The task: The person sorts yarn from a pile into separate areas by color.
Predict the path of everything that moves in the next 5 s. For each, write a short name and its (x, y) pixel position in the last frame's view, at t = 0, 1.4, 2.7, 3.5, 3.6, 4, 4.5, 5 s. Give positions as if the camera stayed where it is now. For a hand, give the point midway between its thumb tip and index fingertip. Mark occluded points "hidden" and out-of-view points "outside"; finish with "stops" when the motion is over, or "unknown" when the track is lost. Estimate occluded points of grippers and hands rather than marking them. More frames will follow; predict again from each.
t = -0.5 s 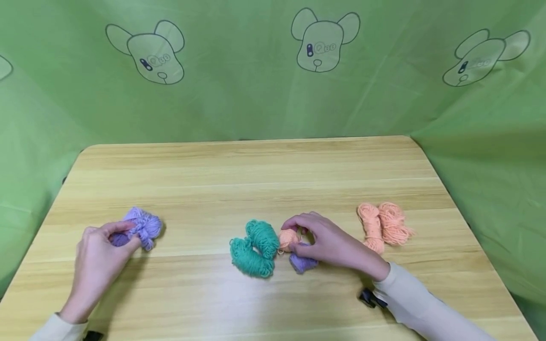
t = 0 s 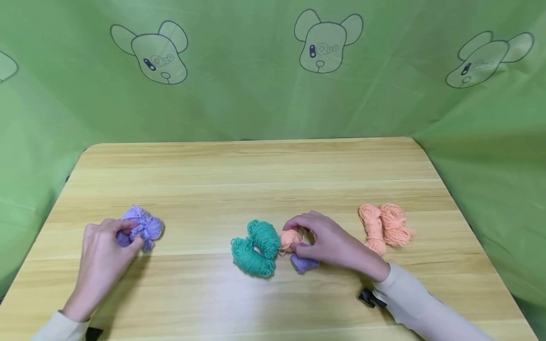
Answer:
small peach yarn ball: (291, 241) (297, 231) (319, 209) (339, 203) (344, 203) (357, 202) (372, 202) (384, 209)
left hand: (154, 232) (170, 222) (239, 222) (274, 229) (280, 232) (295, 239) (306, 246) (314, 253)
right hand: (302, 238) (309, 229) (333, 208) (353, 202) (357, 202) (370, 202) (386, 201) (398, 210)

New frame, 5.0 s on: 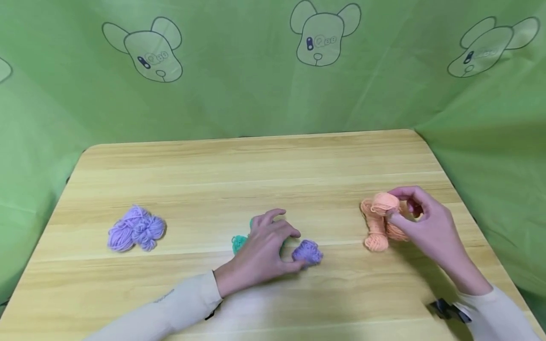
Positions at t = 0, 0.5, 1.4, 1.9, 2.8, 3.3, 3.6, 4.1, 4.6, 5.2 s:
small peach yarn ball: (385, 204) (391, 210) (389, 218) stops
small purple yarn ball: (308, 253) (308, 253) (307, 253) (308, 256) (308, 252) (300, 242) (292, 235) (267, 223) (235, 216) (196, 221)
left hand: (315, 250) (317, 253) (314, 252) (315, 253) (315, 248) (304, 240) (296, 233) (273, 223) (240, 217) (203, 225)
right hand: (400, 204) (408, 211) (403, 219) (398, 219) (404, 208) (383, 209) (370, 209) (341, 211) (322, 213) (302, 220)

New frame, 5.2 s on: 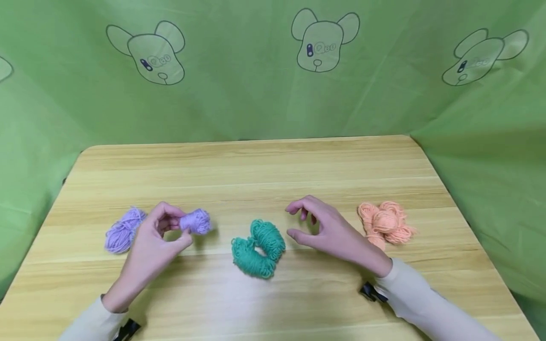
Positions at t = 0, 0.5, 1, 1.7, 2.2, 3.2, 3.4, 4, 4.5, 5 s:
small purple yarn ball: (195, 223) (172, 231) (156, 241) (143, 252) stops
short teal yarn skein: (268, 238) (268, 238) (270, 237) (271, 239) (270, 237) (268, 228) (266, 223) (264, 212) (262, 195) (261, 188)
left hand: (202, 226) (180, 234) (164, 243) (151, 257) (146, 258) (176, 248) (189, 248) (222, 245) (240, 245) (257, 250)
right hand: (301, 222) (292, 228) (283, 236) (284, 236) (285, 235) (285, 225) (283, 221) (281, 209) (280, 193) (278, 185)

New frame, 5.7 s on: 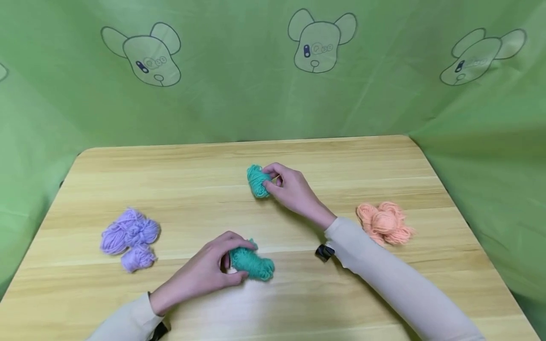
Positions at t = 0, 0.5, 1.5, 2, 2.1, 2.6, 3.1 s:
long teal yarn skein: (252, 263) (251, 265) (249, 268) (247, 262) (247, 259) (238, 239) (228, 208)
left hand: (265, 260) (264, 264) (262, 266) (260, 264) (258, 262) (249, 245) (241, 214)
right hand: (277, 178) (277, 176) (287, 180) (296, 204) (298, 207) (307, 219) (316, 224)

